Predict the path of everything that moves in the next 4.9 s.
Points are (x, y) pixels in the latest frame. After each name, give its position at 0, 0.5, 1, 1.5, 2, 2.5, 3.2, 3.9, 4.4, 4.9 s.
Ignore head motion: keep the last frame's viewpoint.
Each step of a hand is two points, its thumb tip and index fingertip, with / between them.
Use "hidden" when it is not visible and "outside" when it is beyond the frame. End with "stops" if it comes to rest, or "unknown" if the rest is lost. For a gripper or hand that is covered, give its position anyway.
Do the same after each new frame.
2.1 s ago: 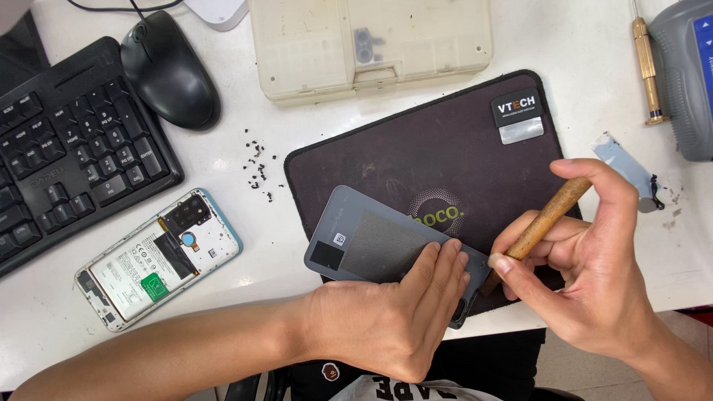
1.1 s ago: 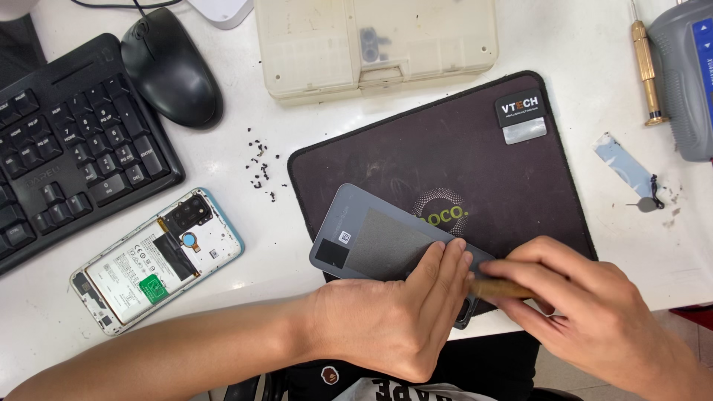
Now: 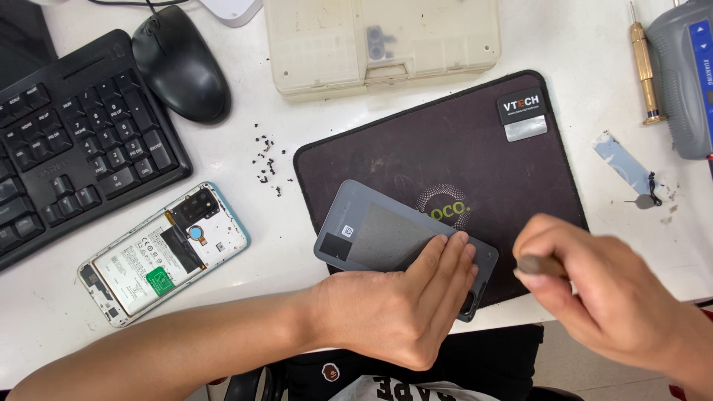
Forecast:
wooden-handled scraper knife: (541, 265) (306, 149) (646, 220) (597, 254) (602, 239) (609, 250) (605, 273) (597, 256) (582, 250) (585, 238)
gray phone back cover: (403, 246) (416, 252) (408, 235) (415, 223) (424, 201) (435, 197) (432, 218) (420, 235) stops
left hand: (440, 300)/(466, 262) (447, 304)/(472, 266) (437, 294)/(462, 256) (439, 293)/(462, 259) (431, 289)/(470, 243) (444, 268)/(509, 231) (435, 311)/(470, 278) (445, 308)/(475, 272) (438, 306)/(472, 271) (439, 307)/(471, 273)
right hand: (520, 278)/(531, 265) (290, 167)/(298, 173) (667, 190)/(563, 214) (544, 274)/(625, 186) (544, 247)/(671, 175) (551, 248)/(700, 182) (544, 265)/(708, 223) (539, 254)/(675, 193) (524, 258)/(615, 199) (530, 249)/(631, 176)

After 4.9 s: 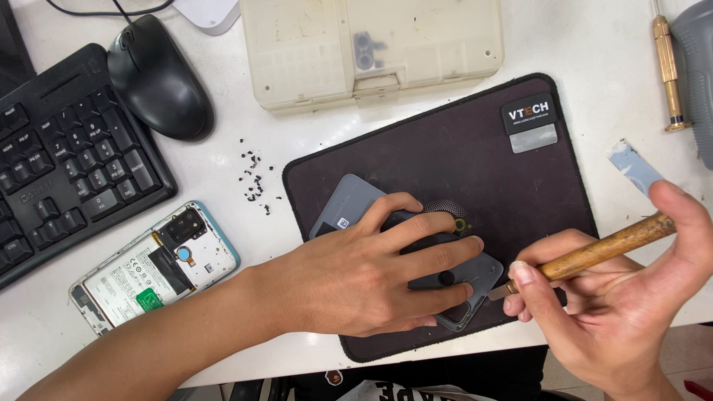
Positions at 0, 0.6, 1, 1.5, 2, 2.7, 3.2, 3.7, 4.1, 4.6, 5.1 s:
wooden-handled scraper knife: (585, 257) (585, 257) (572, 259) (580, 259) (581, 258) (565, 263) (559, 260) (567, 259) (577, 270) (583, 267) (574, 264)
right hand: (527, 267)/(635, 191) (526, 267)/(620, 196) (520, 270)/(603, 200) (524, 269)/(612, 206) (524, 267)/(613, 199) (513, 268)/(593, 205) (514, 271)/(590, 203) (518, 269)/(607, 199) (520, 278)/(608, 221) (528, 276)/(618, 218) (522, 274)/(606, 212)

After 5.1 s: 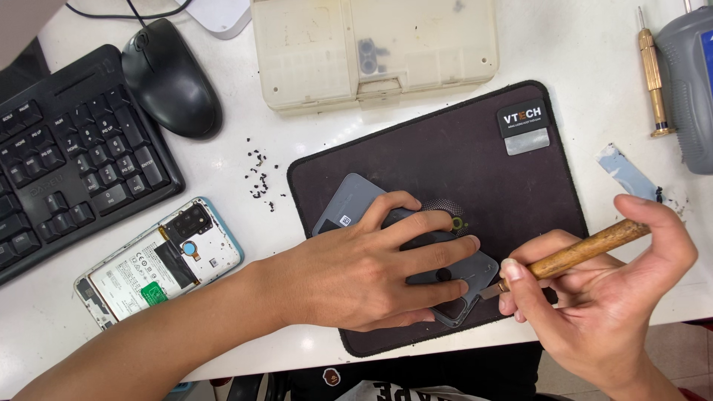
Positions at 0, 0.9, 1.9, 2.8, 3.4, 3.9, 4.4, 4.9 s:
wooden-handled scraper knife: (567, 258) (562, 255) (551, 256) (564, 254) (566, 257) (557, 258) (558, 255) (551, 258)
right hand: (518, 269)/(596, 208) (515, 267)/(587, 206) (506, 266)/(573, 204) (516, 263)/(599, 196) (518, 266)/(595, 204) (513, 270)/(583, 209) (511, 268)/(578, 205) (505, 270)/(570, 208)

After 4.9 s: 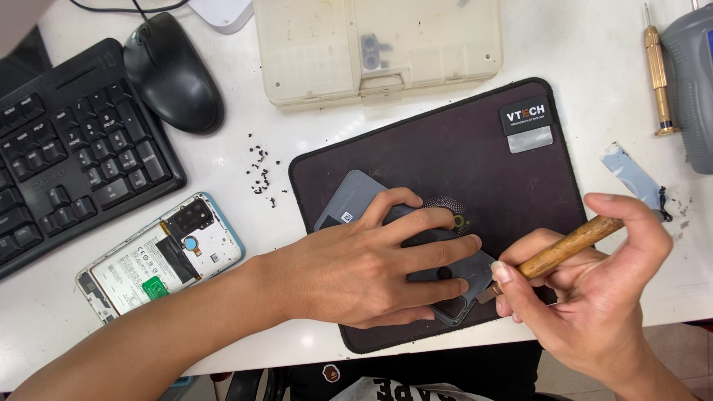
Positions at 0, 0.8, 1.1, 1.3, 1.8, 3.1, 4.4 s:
wooden-handled scraper knife: (553, 256) (572, 253) (572, 257) (574, 253) (575, 252) (572, 258) (624, 283)
gray phone back cover: (404, 248) (406, 249) (406, 248) (406, 249) (406, 249) (400, 252) (405, 268)
left hand: (428, 330)/(460, 295) (431, 330)/(461, 296) (431, 330)/(461, 296) (428, 331)/(458, 298) (432, 331)/(463, 297) (427, 332)/(455, 299) (291, 251)/(294, 208)
right hand: (507, 268)/(573, 206) (527, 266)/(606, 196) (518, 266)/(599, 208) (521, 264)/(602, 204) (524, 261)/(609, 196) (521, 266)/(618, 199) (567, 267)/(589, 254)

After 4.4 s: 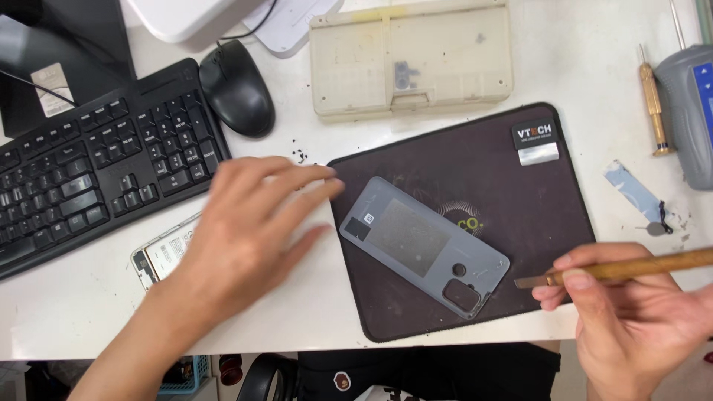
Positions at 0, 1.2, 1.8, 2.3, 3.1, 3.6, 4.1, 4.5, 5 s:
wooden-handled scraper knife: (618, 270) (573, 258) (564, 258) (565, 259) (560, 255) (565, 256) (562, 257) stops
gray phone back cover: (424, 246) (406, 243) stops
left hand: (328, 229)/(335, 190) (444, 296)/(421, 286) (440, 295)/(418, 288) (438, 293)/(419, 290) (437, 295)/(413, 294) (438, 299)/(412, 296) (436, 300)/(417, 295) stops
right hand: (568, 257)/(587, 245) (520, 267)/(621, 208) (517, 270)/(605, 209) (513, 270)/(601, 213) (509, 270)/(590, 210) (514, 267)/(601, 208) (514, 268)/(597, 208) (514, 269)/(595, 210) (510, 272)/(587, 212)

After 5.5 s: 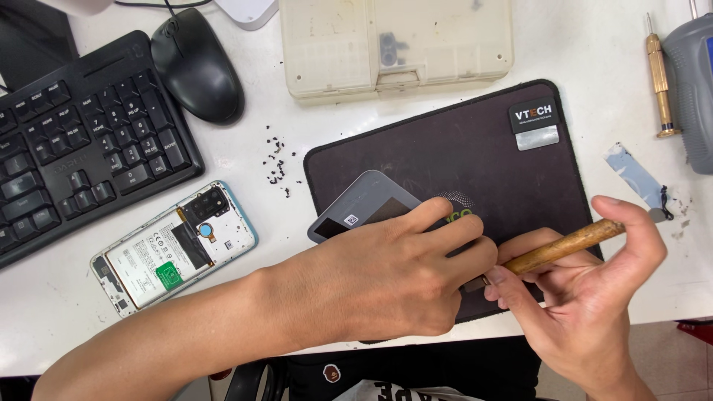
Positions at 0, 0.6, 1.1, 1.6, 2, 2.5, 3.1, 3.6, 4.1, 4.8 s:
wooden-handled scraper knife: (549, 253) (549, 253) (549, 251) (546, 248) (537, 251) (537, 252) (541, 253) (542, 250) (535, 251) (529, 254)
right hand: (502, 270)/(579, 206) (504, 266)/(587, 197) (503, 266)/(585, 194) (499, 265)/(579, 190) (497, 271)/(570, 198) (495, 271)/(568, 202) (498, 269)/(575, 198) (498, 269)/(574, 198) (493, 268)/(568, 198) (492, 270)/(565, 194)

